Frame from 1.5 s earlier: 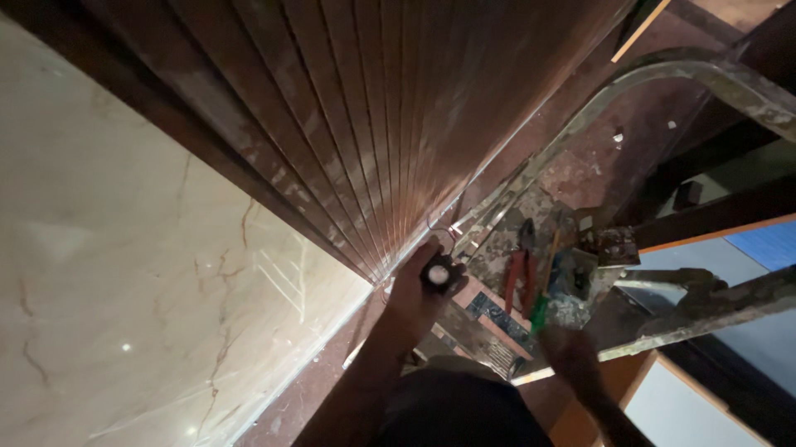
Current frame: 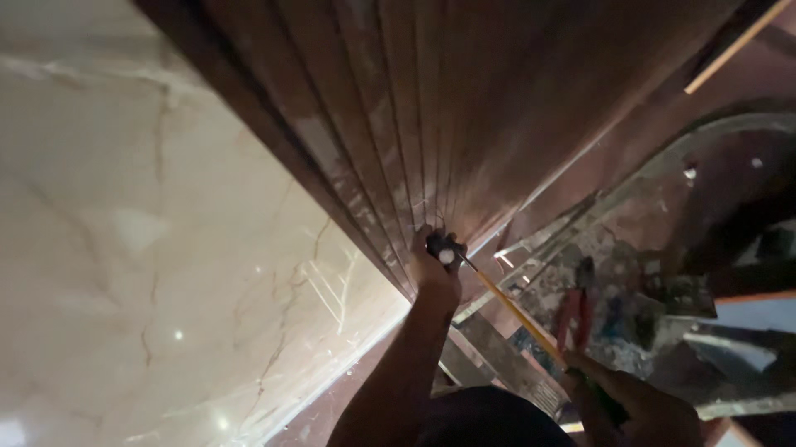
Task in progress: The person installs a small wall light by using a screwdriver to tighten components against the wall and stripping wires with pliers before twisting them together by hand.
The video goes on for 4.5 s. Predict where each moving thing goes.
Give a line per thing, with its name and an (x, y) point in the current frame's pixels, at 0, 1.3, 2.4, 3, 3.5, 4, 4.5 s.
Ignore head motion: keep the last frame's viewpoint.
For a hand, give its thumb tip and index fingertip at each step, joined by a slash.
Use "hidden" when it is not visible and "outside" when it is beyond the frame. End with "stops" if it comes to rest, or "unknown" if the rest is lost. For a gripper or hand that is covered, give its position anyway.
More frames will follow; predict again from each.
yellow screwdriver with green handle: (537, 335) (480, 266) (492, 242) (558, 196) (588, 191) (602, 167) (656, 162)
small black wall light: (443, 251) (406, 257) (423, 234) (448, 194) (457, 181) (472, 173) (494, 155)
left hand: (426, 227)/(433, 230) (382, 240)/(389, 245) (389, 223)/(401, 222) (409, 184)/(426, 180) (418, 167)/(435, 163) (431, 157)/(450, 163) (459, 129)/(474, 137)
right hand: (566, 377)/(573, 354) (508, 271)/(511, 270) (527, 266)/(556, 246) (622, 229)/(628, 204) (638, 232)/(639, 202) (687, 218)/(644, 166) (714, 213)/(709, 158)

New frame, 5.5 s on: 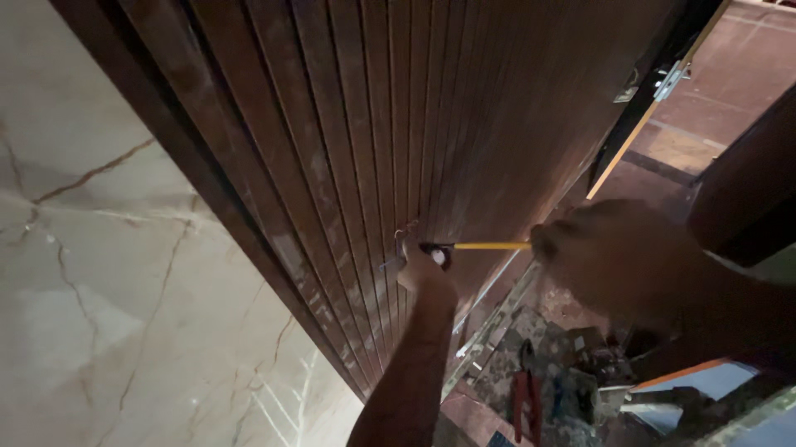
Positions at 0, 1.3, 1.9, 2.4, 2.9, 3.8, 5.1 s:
yellow screwdriver with green handle: (512, 246) (506, 277) (514, 291) (490, 287) (502, 292) (466, 285) (517, 280)
small black wall light: (437, 256) (427, 279) (431, 284) (425, 281) (419, 285) (418, 290) (427, 274)
left hand: (408, 232)/(424, 241) (399, 252)/(409, 264) (404, 251)/(415, 268) (393, 261)/(402, 269) (391, 264)/(406, 270) (391, 267)/(404, 276) (403, 255)/(415, 260)
right hand: (528, 267)/(522, 223) (559, 302)/(549, 276) (556, 301)/(563, 320) (538, 314)/(545, 278) (556, 334)/(556, 302) (496, 307)/(480, 272) (541, 275)/(584, 296)

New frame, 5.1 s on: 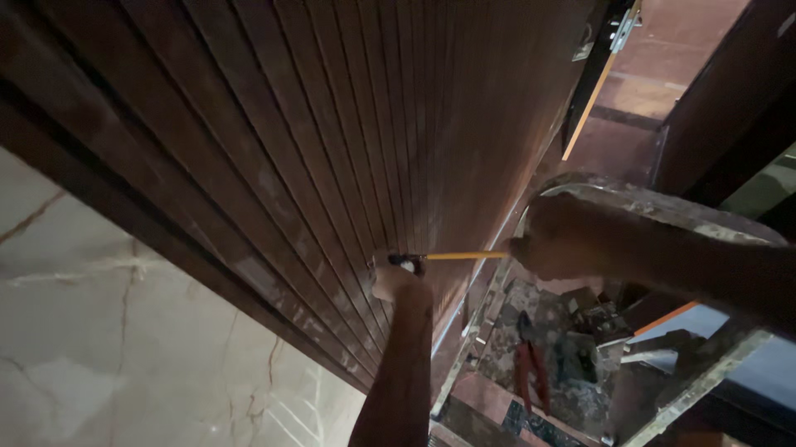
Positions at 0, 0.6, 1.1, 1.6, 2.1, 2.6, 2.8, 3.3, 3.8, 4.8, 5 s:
yellow screwdriver with green handle: (485, 255) (484, 266) (490, 270) (489, 268) (475, 275) (481, 284) (482, 281) (486, 278) (482, 266) (485, 278) (469, 266)
right hand: (506, 246)/(549, 259) (518, 289)/(509, 262) (535, 300)/(555, 295) (504, 262)/(520, 288) (517, 303)/(496, 267) (497, 301)/(521, 317) (507, 321)/(505, 287) (510, 292)/(532, 305) (507, 254)/(510, 266) (510, 300)/(532, 305) (500, 292)/(484, 260)

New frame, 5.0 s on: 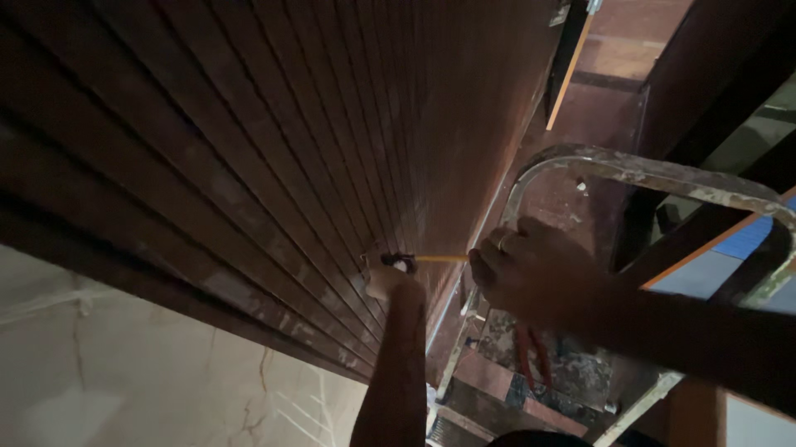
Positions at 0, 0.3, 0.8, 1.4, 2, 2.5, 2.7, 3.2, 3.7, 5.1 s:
yellow screwdriver with green handle: (459, 260) (477, 262) (492, 254) (475, 197) (467, 196) (511, 307) (514, 300) (511, 304) (503, 304) (481, 320)
small black wall light: (398, 263) (400, 263) (404, 267) (428, 269) (432, 262) (396, 233) (398, 232) (401, 245) (396, 256) (390, 294)
black wall light cover plate: hidden hidden hidden (428, 264) (432, 256) (390, 224) (392, 223) (394, 236) (390, 249) (384, 287)
left hand: (376, 251)/(388, 254) (376, 247)/(386, 255) (382, 246)/(398, 247) (409, 248)/(443, 260) (408, 245)/(424, 242) (370, 219)/(382, 217) (371, 214)/(380, 213) (374, 230)/(389, 228) (372, 249)/(383, 244) (367, 280)/(375, 283)
right hand: (494, 283)/(475, 251) (497, 271)/(520, 275) (544, 281)/(541, 270) (470, 279)/(479, 249) (459, 253)/(461, 249) (569, 339)/(564, 335) (565, 331)/(560, 324) (560, 331)/(557, 329) (546, 330)/(540, 315) (509, 334)/(505, 337)

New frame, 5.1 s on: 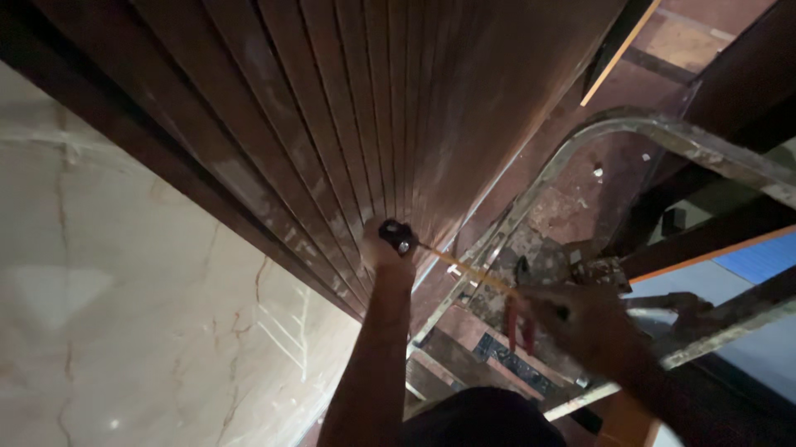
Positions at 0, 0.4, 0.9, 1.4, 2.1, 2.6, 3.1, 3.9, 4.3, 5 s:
yellow screwdriver with green handle: (493, 283) (483, 260) (488, 258) (475, 247) (477, 245) (486, 240) (473, 257) (473, 253) (459, 258) (467, 253)
left hand: (378, 218)/(385, 222) (371, 215)/(383, 218) (372, 213)/(381, 217) (371, 213)/(382, 215) (370, 213)/(382, 213) (370, 213)/(381, 214) (371, 214)/(380, 215) (368, 213)/(376, 215) (363, 209)/(376, 214) (367, 216)/(371, 215)
right hand: (520, 303)/(512, 304) (523, 287)/(514, 272) (516, 268)/(518, 271) (504, 283)/(493, 257) (506, 277)/(495, 253) (514, 238)/(525, 253) (499, 257)/(503, 278) (501, 252)/(518, 287) (494, 294)/(484, 253) (494, 262)/(513, 272)

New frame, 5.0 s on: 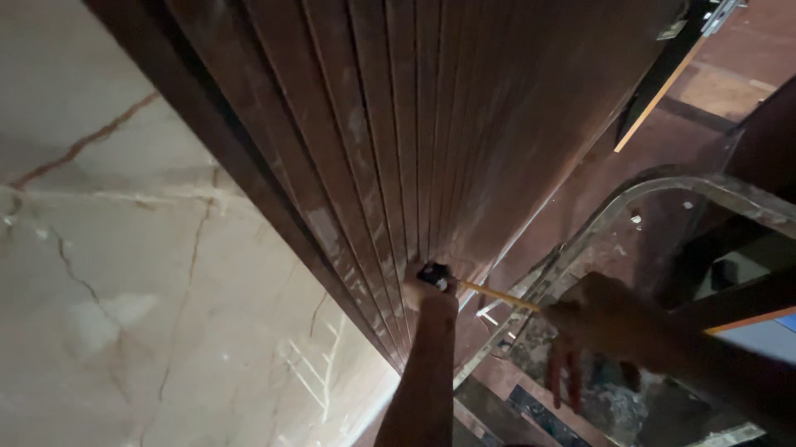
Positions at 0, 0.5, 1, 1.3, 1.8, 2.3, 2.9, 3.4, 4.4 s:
yellow screwdriver with green handle: (520, 303) (528, 310) (537, 304) (537, 305) (543, 304) (550, 306) (561, 309) (597, 306) (521, 237)
small black wall light: (435, 276) (436, 277) (438, 273) (440, 272) (440, 271) (441, 268) (450, 269) (453, 271) (457, 290)
black wall light cover plate: (429, 268) (430, 269) (433, 266) (434, 264) (434, 263) (437, 261) (446, 262) (452, 264) (481, 271)
left hand: (415, 258)/(419, 258) (413, 256)/(421, 261) (418, 260)/(423, 261) (419, 256)/(426, 257) (417, 255)/(423, 257) (421, 251)/(428, 253) (432, 249)/(435, 253) (434, 248)/(446, 252) (445, 259)/(458, 267)
right hand: (550, 315)/(570, 327) (551, 342)/(571, 358) (572, 346)/(593, 347) (573, 320)/(587, 334) (585, 318)/(590, 330) (589, 331)/(598, 340) (600, 340)/(599, 329) (642, 348)/(631, 324) (489, 279)/(489, 276)

